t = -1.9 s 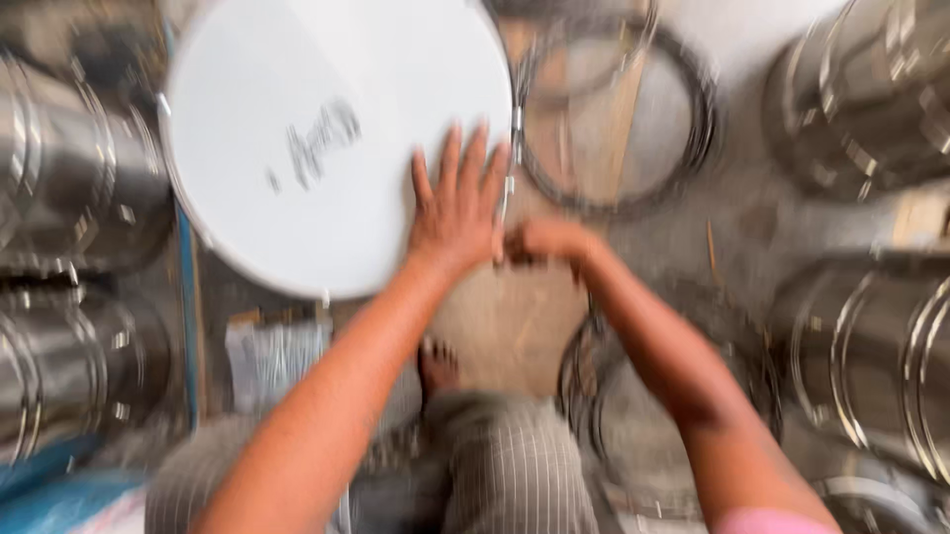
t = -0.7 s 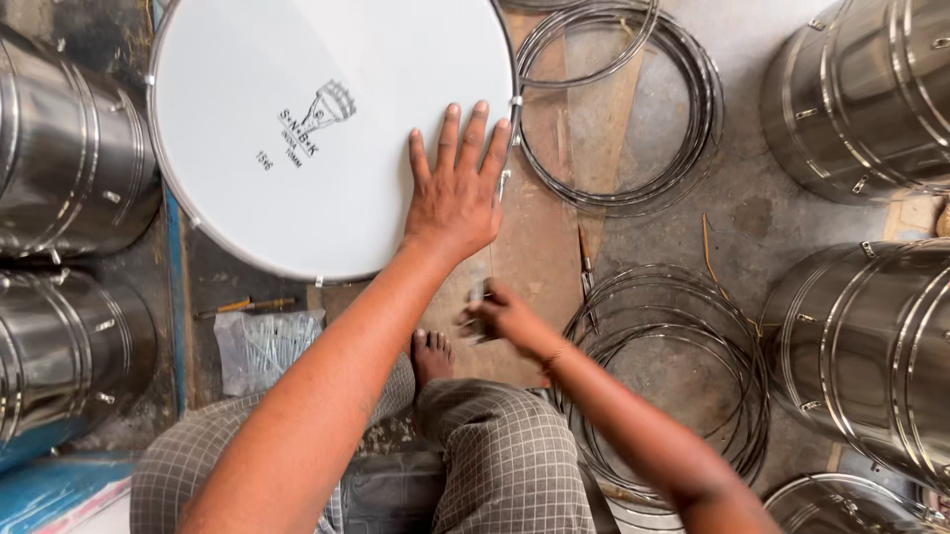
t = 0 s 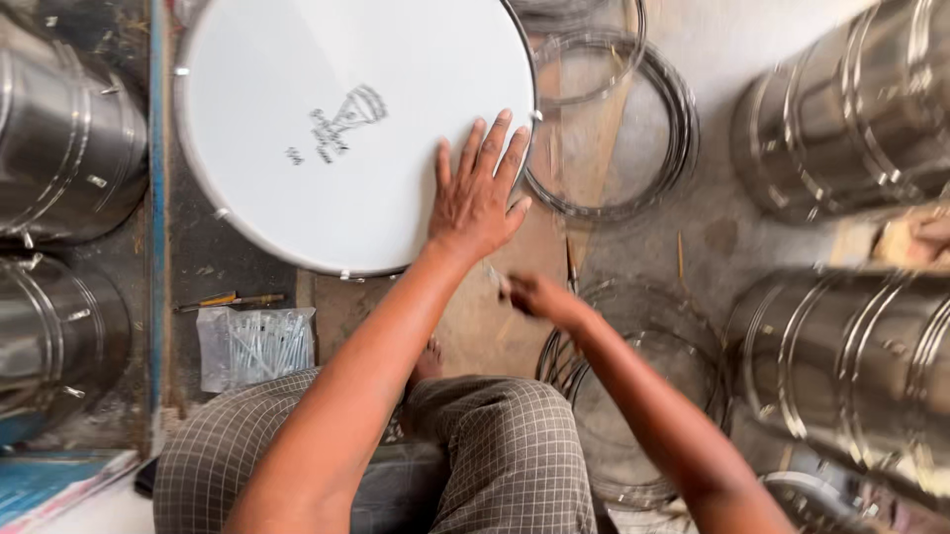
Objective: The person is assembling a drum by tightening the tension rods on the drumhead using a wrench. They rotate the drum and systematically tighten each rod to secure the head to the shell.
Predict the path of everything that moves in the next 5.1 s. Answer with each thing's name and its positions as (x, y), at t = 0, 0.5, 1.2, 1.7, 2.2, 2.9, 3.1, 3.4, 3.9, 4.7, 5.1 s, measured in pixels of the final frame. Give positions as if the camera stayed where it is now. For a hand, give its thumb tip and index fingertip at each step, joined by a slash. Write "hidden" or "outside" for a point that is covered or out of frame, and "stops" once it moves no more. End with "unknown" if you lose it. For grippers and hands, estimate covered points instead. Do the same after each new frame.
steel drum with white head: (356, 110) (379, 109) (362, 109) stops
small silver wrench: (500, 283) (559, 269) (599, 139) (456, 308) (506, 265) (471, 284) (509, 254) (505, 271) (451, 302) (442, 306) (521, 259)
left hand: (526, 201)/(524, 125) (332, 192)/(238, 159) (288, 238)/(257, 234) (533, 220)/(527, 128) (530, 217)/(530, 128) (515, 207)/(527, 127) (524, 201)/(532, 127) (509, 200)/(523, 128) (509, 197)/(526, 129) (510, 192)/(527, 121) (503, 206)/(520, 137)
right hand: (501, 292)/(502, 303) (545, 266)/(553, 280) (578, 144)/(579, 143) (447, 281)/(438, 275) (504, 263)/(502, 272) (471, 291)/(456, 275) (508, 257)/(506, 266) (504, 273)/(500, 279) (448, 296)/(445, 279) (448, 274)/(441, 263) (513, 267)/(512, 276)

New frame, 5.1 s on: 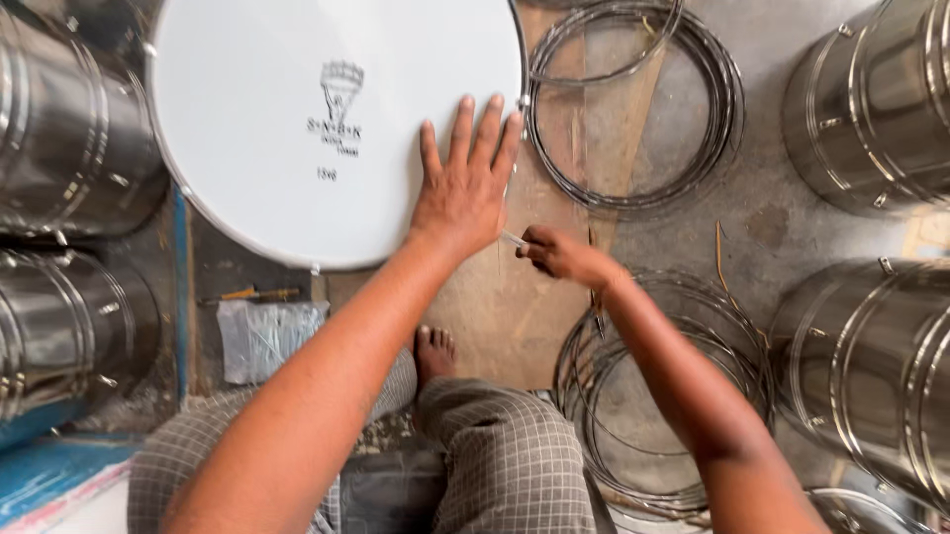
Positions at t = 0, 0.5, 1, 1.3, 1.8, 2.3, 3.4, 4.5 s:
steel drum with white head: (338, 92) (338, 92) (338, 92) (338, 92) (338, 92) (338, 92) (342, 112) (346, 94)
small silver wrench: (522, 245) (480, 266) (436, 288) (500, 236) hidden hidden (516, 182) (504, 285)
left hand: (495, 191)/(511, 115) (502, 177)/(514, 100) (495, 178)/(511, 105) (499, 189)/(513, 104) (491, 184)/(510, 100) (506, 197)/(517, 111) (236, 209)/(226, 211) (506, 209)/(482, 118)
right hand: (514, 254)/(513, 263) (415, 268)/(414, 253) (439, 262)/(429, 257) (500, 245)/(503, 254) (431, 276)/(429, 252) (519, 232)/(517, 239) (512, 156)/(521, 161) (497, 282)/(491, 269)

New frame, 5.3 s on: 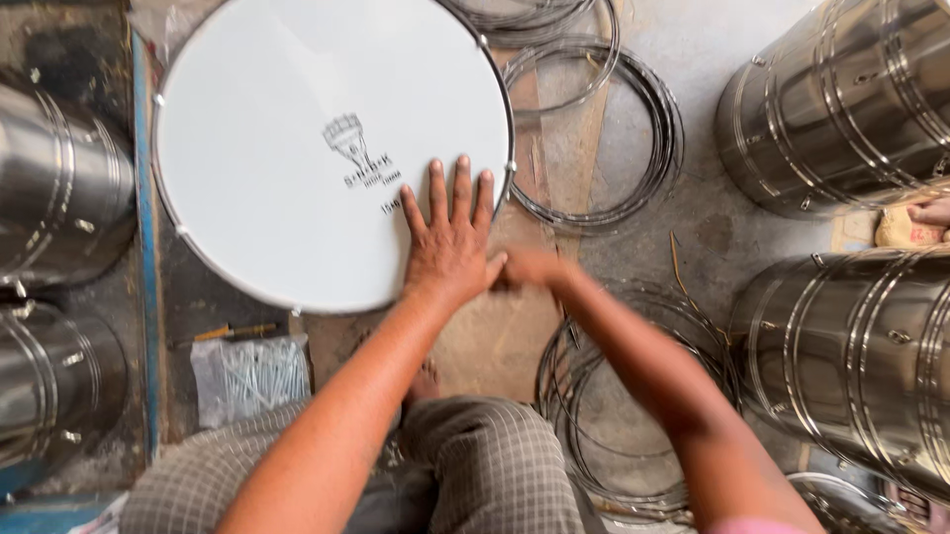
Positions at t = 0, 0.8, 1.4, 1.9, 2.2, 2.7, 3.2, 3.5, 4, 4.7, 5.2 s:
small silver wrench: hidden (448, 327) (464, 334) (440, 335) (443, 333) (504, 299) (748, 160) (539, 255) (432, 333) (471, 339) (460, 347)
left hand: (503, 258)/(482, 173) (495, 249)/(480, 170) (495, 251)/(480, 171) (493, 247)/(482, 172) (494, 246)/(481, 171) (484, 238)/(467, 165) (490, 247)/(481, 176) (491, 248)/(473, 172) (501, 246)/(487, 170) (499, 251)/(488, 173) (501, 263)/(490, 180)
right hand: (485, 286)/(477, 283) (446, 318)/(438, 302) (461, 339)/(458, 338) (431, 331)/(423, 316) (438, 325)/(429, 322) (511, 306)/(505, 308) (756, 133)/(743, 143) (558, 231)/(528, 240) (428, 321)/(421, 311) (468, 354)/(469, 346) (493, 291)/(494, 296)

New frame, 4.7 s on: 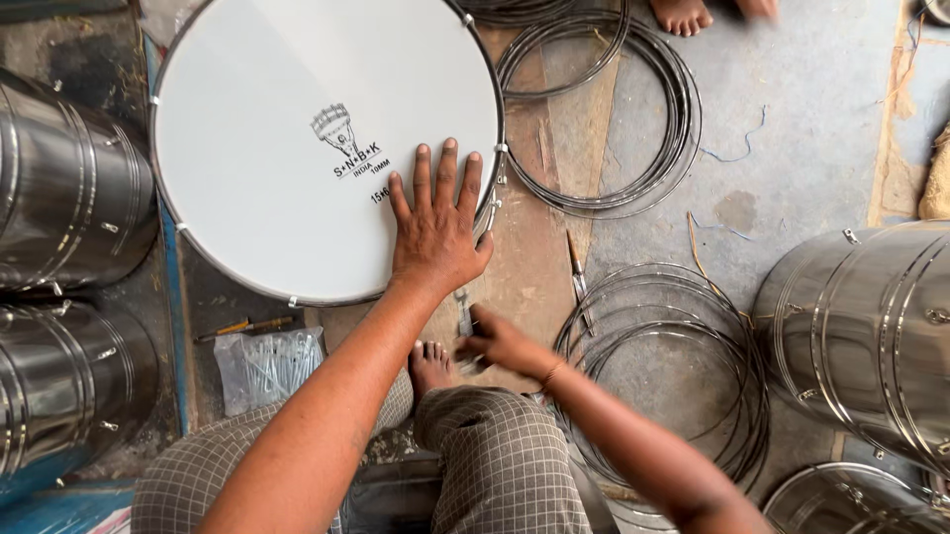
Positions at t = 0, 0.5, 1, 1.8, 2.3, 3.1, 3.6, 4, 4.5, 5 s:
steel drum with white head: (327, 136) (327, 136) (327, 136) (327, 136) (327, 136) (298, 191) (242, 220) stops
small silver wrench: (466, 325) (456, 332) (446, 340) (505, 329) (524, 290) (567, 200) (437, 358) (431, 357) (468, 293) (507, 311)
left hand: (488, 236)/(472, 155) (490, 249)/(474, 163) (487, 239)/(477, 159) (451, 213)/(398, 150) (179, 175)/(150, 175) (261, 299)/(225, 299) (457, 293)/(478, 228) (459, 295)/(479, 226) (451, 284)/(465, 220) (452, 254)/(486, 206)
right hand: (464, 340)/(465, 331) (492, 275)/(494, 279) (452, 326)/(443, 312) (494, 298)/(494, 298) (508, 247)/(512, 245) (563, 210)/(556, 200) (432, 349)/(427, 349) (427, 348)/(420, 346) (462, 290)/(461, 298) (488, 312)/(484, 307)

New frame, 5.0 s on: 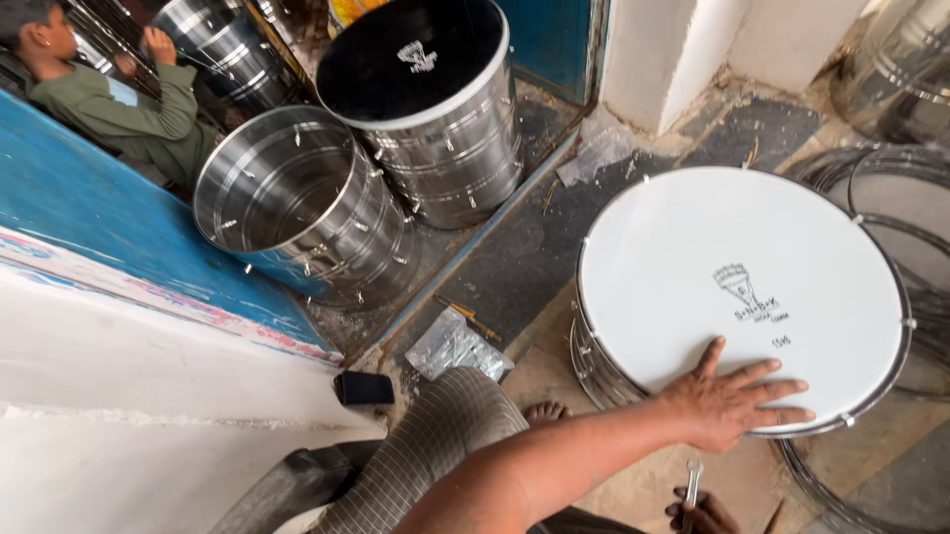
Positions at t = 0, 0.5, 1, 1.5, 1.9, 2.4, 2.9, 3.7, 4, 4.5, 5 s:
small silver wrench: (690, 495) (751, 493) (781, 480) (820, 463) (530, 252) (638, 349) (706, 514) (700, 439) (720, 451) (628, 455) (709, 431)
left hand: (739, 418)/(810, 415) (765, 411)/(820, 394) (792, 421)/(843, 395) (790, 433)/(832, 396) (794, 458)/(828, 410) (785, 437)/(818, 391) (743, 409)/(780, 369) (749, 413)/(791, 358) (752, 405)/(814, 362) (741, 403)/(805, 369) (757, 416)/(807, 371)
right hand: (675, 479)/(667, 471) (668, 419)/(664, 412) (677, 410)/(675, 402) (760, 427)/(760, 404) (531, 266)/(520, 251) (651, 373)/(654, 364) (694, 515)/(690, 497) (695, 436)/(678, 430) (711, 447)/(708, 441) (630, 441)/(627, 424) (701, 451)/(687, 442)

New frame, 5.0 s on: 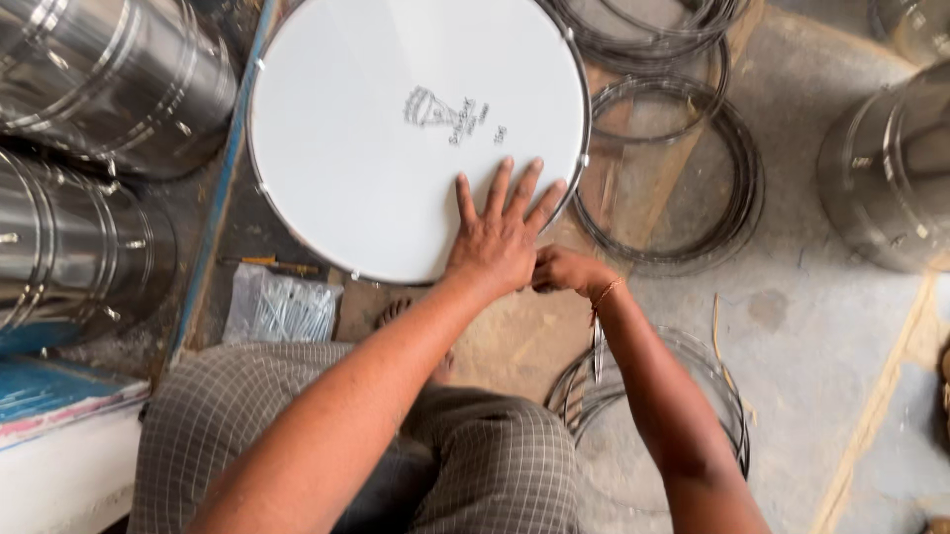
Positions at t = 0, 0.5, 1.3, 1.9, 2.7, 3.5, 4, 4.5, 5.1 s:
steel drum with white head: (419, 126) (419, 126) (419, 126) (419, 126) (419, 126) (494, 156) (503, 149) (479, 150) (461, 144)
small silver wrench: (534, 271) (485, 328) (545, 314) (477, 348) (549, 297) hidden hidden hidden (541, 365)
left hand: (537, 252)/(558, 187) (524, 244)/(557, 183) (529, 242)/(562, 174) (530, 256)/(567, 194) (542, 255)/(563, 186) (385, 136)/(348, 119) (370, 180)/(357, 178) (428, 250)/(419, 252) (568, 295)/(589, 233)
right hand: (535, 292)/(523, 291) (478, 320)/(470, 312) (534, 314)/(531, 308) (473, 327)/(467, 315) (537, 282)/(534, 283) (576, 212)/(584, 223) (585, 170)/(590, 177) (599, 179)/(597, 181) (538, 371)/(538, 364)

